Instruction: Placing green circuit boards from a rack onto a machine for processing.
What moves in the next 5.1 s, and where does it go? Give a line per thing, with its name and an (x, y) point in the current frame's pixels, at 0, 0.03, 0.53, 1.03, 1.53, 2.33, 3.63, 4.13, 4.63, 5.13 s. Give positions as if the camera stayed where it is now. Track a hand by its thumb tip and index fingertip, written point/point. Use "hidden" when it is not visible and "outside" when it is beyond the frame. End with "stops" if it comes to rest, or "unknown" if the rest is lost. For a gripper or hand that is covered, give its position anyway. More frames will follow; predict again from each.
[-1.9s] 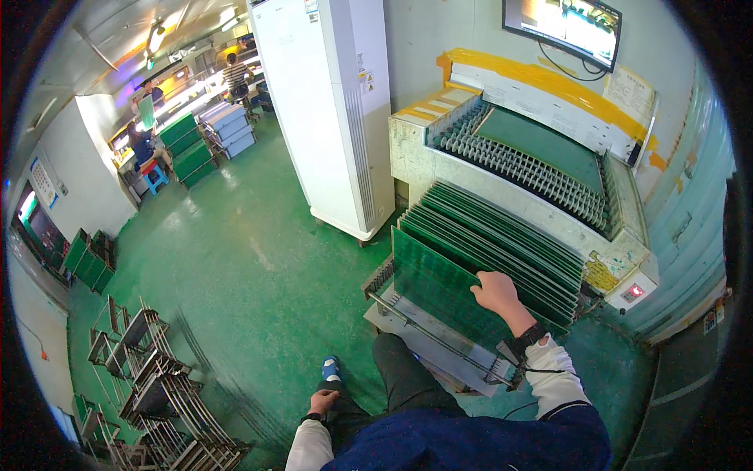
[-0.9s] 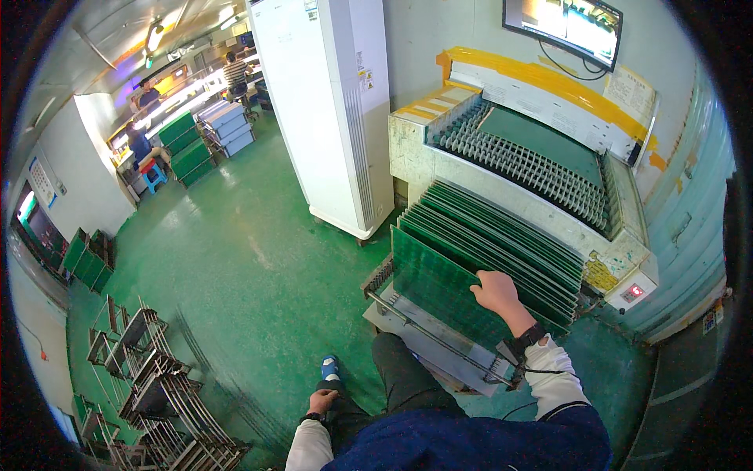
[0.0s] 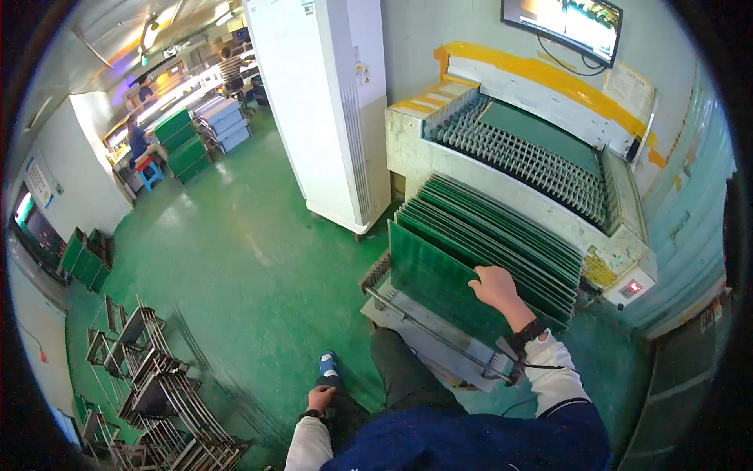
green circuit board: (445, 283) (444, 284) (416, 311) (445, 266) (495, 162) (518, 171) (526, 160) stops
right hand: (470, 284)/(478, 276) (471, 284)/(479, 277) (468, 282)/(475, 274) (526, 232)/(535, 220) (567, 207)/(566, 195) (531, 203)/(526, 207) (527, 191)/(517, 198) (487, 238)/(488, 240) (475, 269)/(475, 259) (468, 278)/(467, 264)

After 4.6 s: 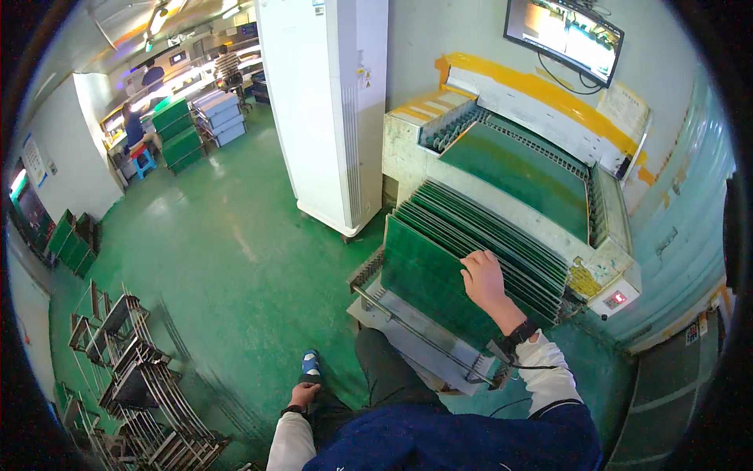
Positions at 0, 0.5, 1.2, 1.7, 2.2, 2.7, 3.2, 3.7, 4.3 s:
right hand: (466, 272)/(466, 262) (459, 281)/(458, 267) (458, 282)/(467, 278) stops

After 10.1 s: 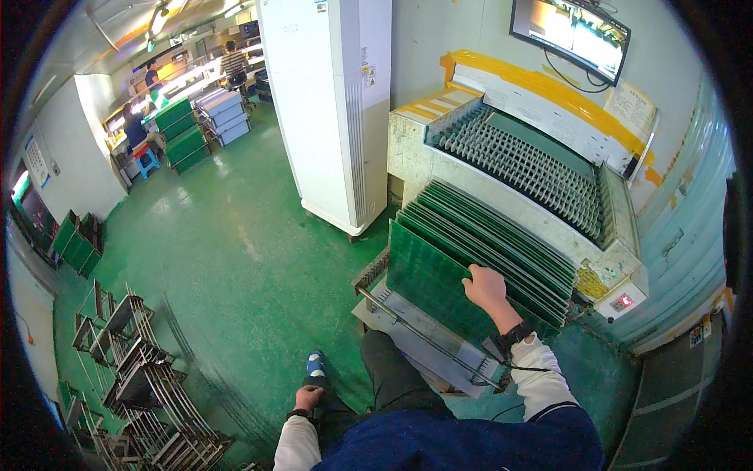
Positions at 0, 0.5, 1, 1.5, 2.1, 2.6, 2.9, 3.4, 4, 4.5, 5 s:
green circuit board: (440, 281) (448, 281) (488, 215) (535, 162) (547, 182) (530, 165) (524, 159) (537, 157) (547, 156) (539, 151) (539, 151)
right hand: (466, 282)/(475, 275) (472, 274)/(478, 264) (557, 208)/(558, 197) (569, 207)/(570, 202) (543, 206)/(542, 208) (539, 190)/(529, 192) (527, 182)/(518, 188) (518, 187)/(524, 177) (524, 185)/(531, 176) (526, 189)/(534, 184) (478, 247)/(481, 236)

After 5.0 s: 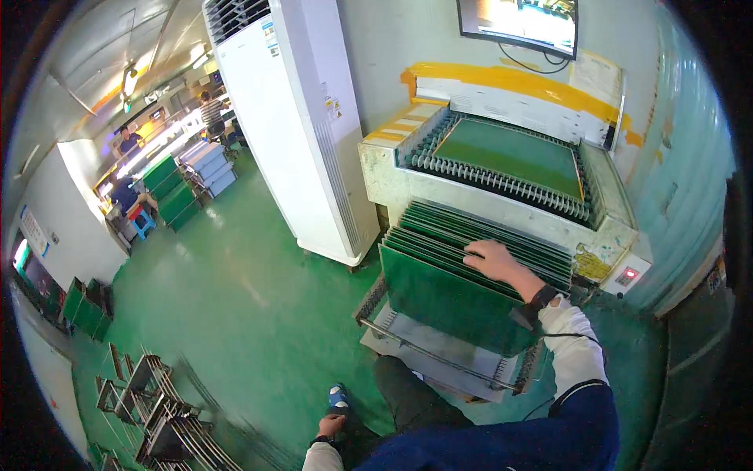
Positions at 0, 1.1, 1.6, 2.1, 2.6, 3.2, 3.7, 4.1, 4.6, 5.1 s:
right hand: (469, 258)/(470, 246) (461, 292)/(465, 283) (465, 287)/(473, 279) stops

